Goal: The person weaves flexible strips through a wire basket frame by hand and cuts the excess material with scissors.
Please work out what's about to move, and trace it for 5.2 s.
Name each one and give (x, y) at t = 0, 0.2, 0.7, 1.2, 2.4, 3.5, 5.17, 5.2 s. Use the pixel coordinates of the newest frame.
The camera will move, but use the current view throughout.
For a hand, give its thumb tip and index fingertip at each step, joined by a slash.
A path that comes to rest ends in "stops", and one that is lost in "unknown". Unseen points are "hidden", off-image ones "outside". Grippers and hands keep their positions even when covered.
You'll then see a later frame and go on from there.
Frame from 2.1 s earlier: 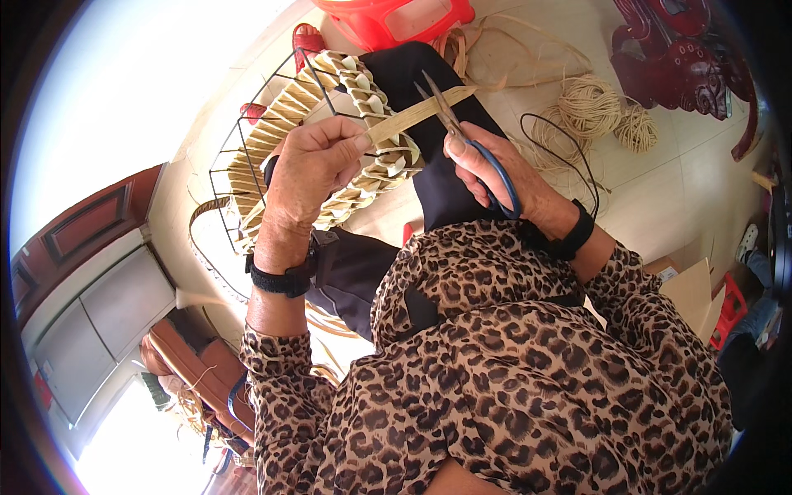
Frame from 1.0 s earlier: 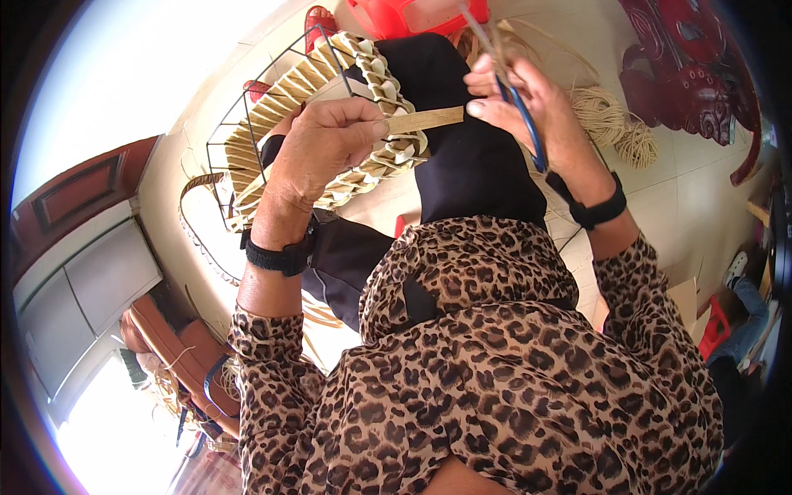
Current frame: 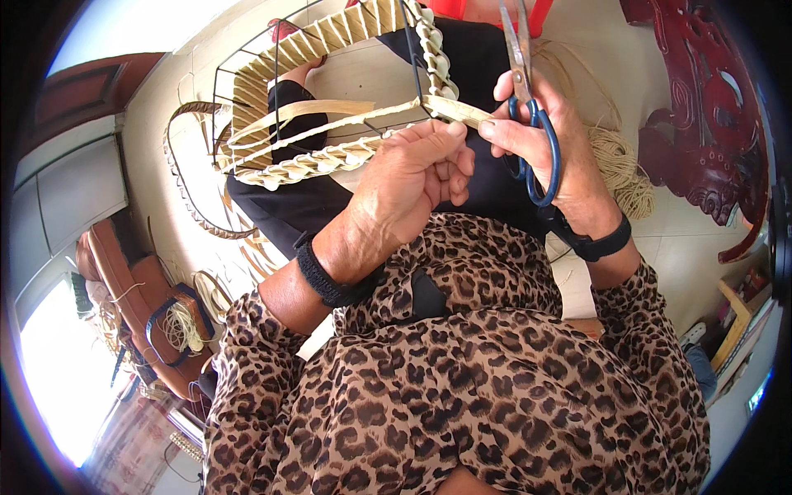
blue-handled scissors: (525, 97) (526, 104) (544, 113) (554, 92) (539, 104) (530, 108) (599, 121) (592, 119)
partly woven wire basket frame: (332, 93) (327, 99) (329, 92) (331, 100) (339, 104) stops
flat tan weaving strip: (460, 111) (462, 117) (487, 129) (499, 142) (503, 150) (487, 162) (479, 152) (479, 152)
left hand: (461, 115)/(476, 134) (452, 106)/(469, 119) (472, 99)/(494, 109) (487, 106)/(506, 122) (506, 128)/(518, 142) (496, 139)/(503, 157) stops
right hand: (496, 113)/(505, 91) (496, 120)/(505, 94) (521, 133)/(529, 107) (575, 135)/(558, 88) (564, 152)/(555, 108) (562, 154)/(545, 111) (571, 121)/(580, 104) (568, 116)/(577, 97)

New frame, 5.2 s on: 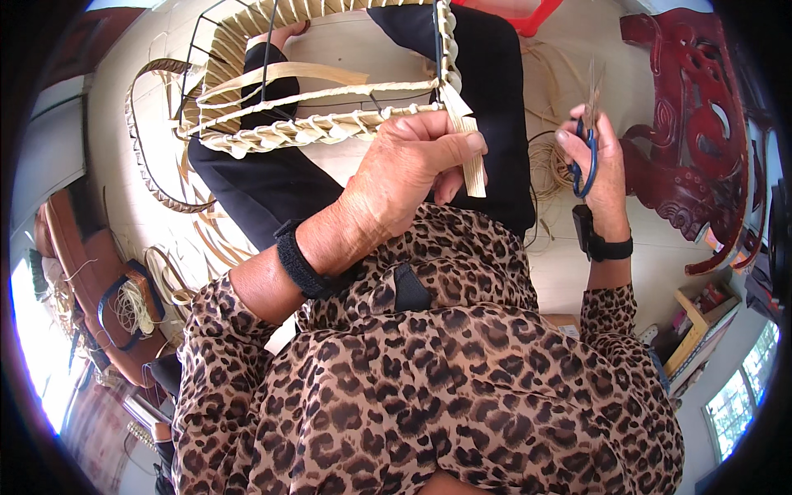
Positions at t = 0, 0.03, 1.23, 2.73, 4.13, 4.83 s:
flat tan weaving strip: (468, 139) (467, 139) (469, 131) (469, 131) (441, 93) (445, 101)
left hand: (484, 130)/(486, 147) (484, 130)/(487, 146) (488, 134)/(490, 142) (468, 87)/(479, 106) (436, 89)/(448, 68) (437, 87)/(456, 76)
right hand: (561, 122)/(572, 107) (560, 117)/(571, 100) (542, 111)/(533, 114) (582, 181)/(579, 170) (467, 97)/(471, 103) (468, 110)/(473, 107)

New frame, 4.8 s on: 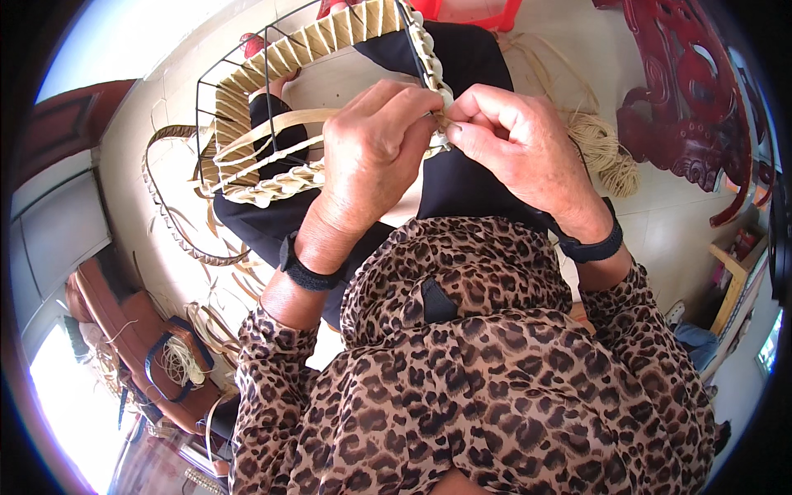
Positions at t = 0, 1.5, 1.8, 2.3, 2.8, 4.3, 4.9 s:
flat tan weaving strip: (442, 120) (409, 96) (407, 92) (414, 100) (424, 112) (427, 99) (421, 98)
left hand: (432, 108)/(446, 94) (417, 90)/(417, 103) (422, 95)/(428, 105) (427, 94)/(432, 106) (418, 102)/(410, 109) (410, 94)/(409, 93) (406, 93)/(409, 84)
right hand: (464, 123)/(469, 119) (436, 100)/(447, 91) (449, 100)/(436, 83) (436, 102)/(412, 80) (437, 98)/(426, 90) (468, 86)/(470, 80) (441, 67)/(433, 58)

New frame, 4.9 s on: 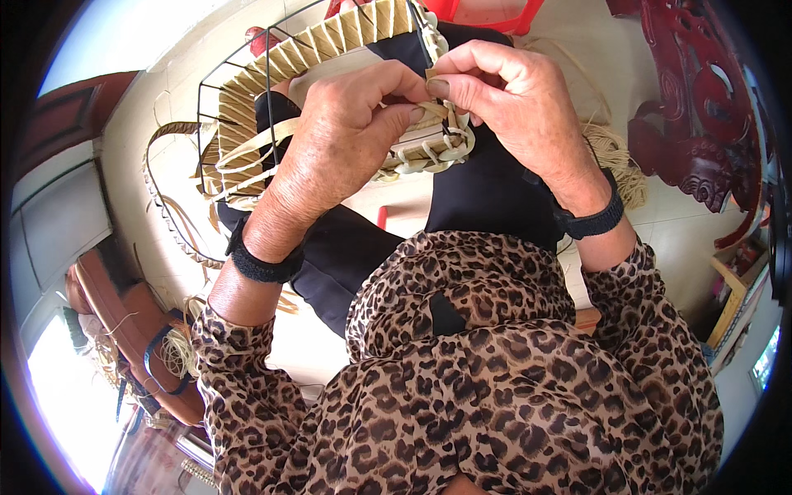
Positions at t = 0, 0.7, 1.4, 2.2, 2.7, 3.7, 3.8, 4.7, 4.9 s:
partly woven wire basket frame: (334, 104) (317, 108) (318, 110) (318, 115) (321, 115) (325, 111) (329, 110) (331, 107) (329, 104)
left hand: (420, 99)/(423, 89) (411, 94)/(416, 82) (412, 98)/(413, 86) (417, 96)/(427, 87) (428, 105)/(415, 97) (430, 96)/(432, 102) (434, 93)/(439, 100) (433, 103)/(426, 103) (428, 102)/(419, 104)
right hand: (456, 72)/(448, 62) (454, 82)/(433, 74) (447, 97)/(451, 91) (439, 90)/(446, 92) (444, 75)/(433, 84) (457, 78)/(452, 72) (460, 78)/(455, 72) (470, 81)/(461, 75) (452, 97)/(437, 97)

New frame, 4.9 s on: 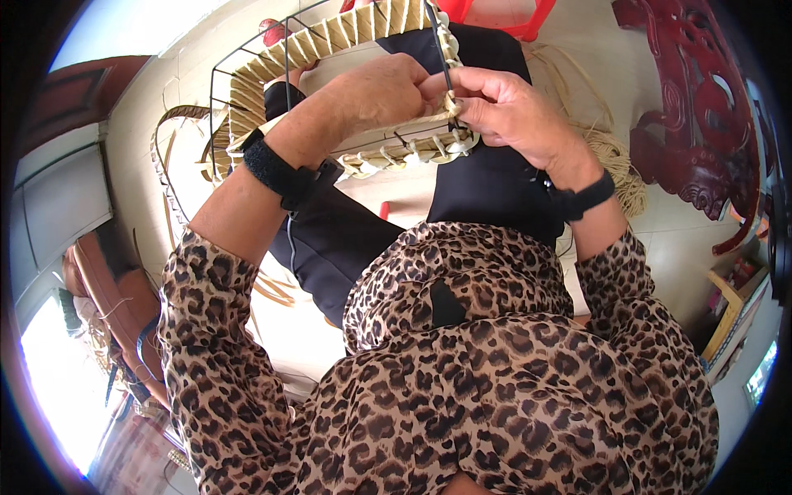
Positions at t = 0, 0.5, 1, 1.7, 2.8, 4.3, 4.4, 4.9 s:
flat tan weaving strip: (450, 105) (445, 107) (453, 119) (442, 112) (442, 109) (460, 106) (466, 103) (473, 92)
left hand: (435, 99)/(427, 101) (447, 105)/(452, 74) (452, 106)/(458, 95) (452, 109)/(448, 94) (443, 112)/(432, 70) (453, 110)/(448, 111) (460, 109)/(453, 110) (478, 116)/(468, 113)
right hand: (459, 96)/(445, 95) (461, 102)/(457, 90) (465, 115)/(462, 102) (476, 115)/(476, 102) (478, 61)/(494, 93) (502, 55)/(475, 65) (495, 56)/(470, 69) (487, 72)/(491, 70)

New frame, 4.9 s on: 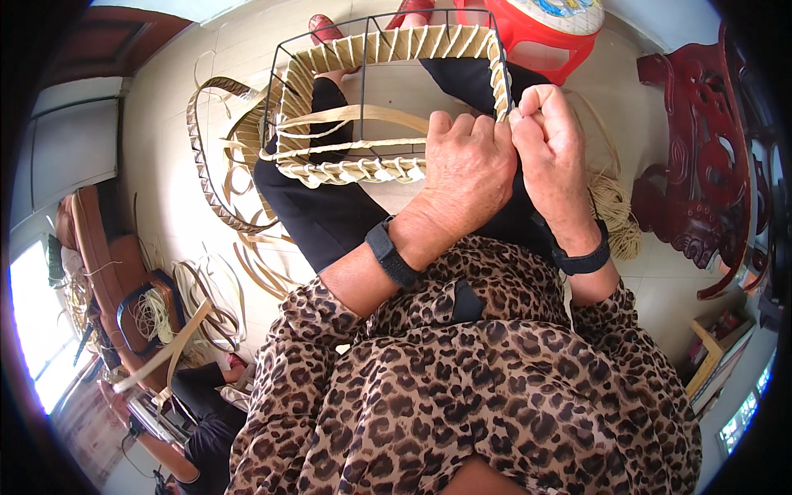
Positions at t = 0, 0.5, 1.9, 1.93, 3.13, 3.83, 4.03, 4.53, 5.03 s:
partly woven wire basket frame: (389, 101) (390, 102) (388, 99) (388, 99) (412, 95) (416, 100) (421, 103) (430, 93) (446, 89)
flat tan weaving strip: (511, 121) (505, 117) (499, 126) (500, 127) (497, 141) (501, 150) (505, 155) (511, 137) (515, 139)
left hand: (509, 143)/(501, 139) (506, 139)/(498, 137) (448, 132)/(452, 103) (449, 131)/(455, 103) (503, 138)/(489, 153) (493, 143)/(476, 138) (495, 149)/(474, 150) (513, 130)/(491, 140) (533, 140)/(520, 157)
right hand: (528, 106)/(531, 106) (523, 100)/(527, 102) (518, 112)/(506, 98) (518, 116)/(505, 101) (537, 140)/(526, 124) (522, 151)/(504, 127) (521, 158)/(503, 135) (534, 133)/(527, 97) (522, 136)/(507, 127)

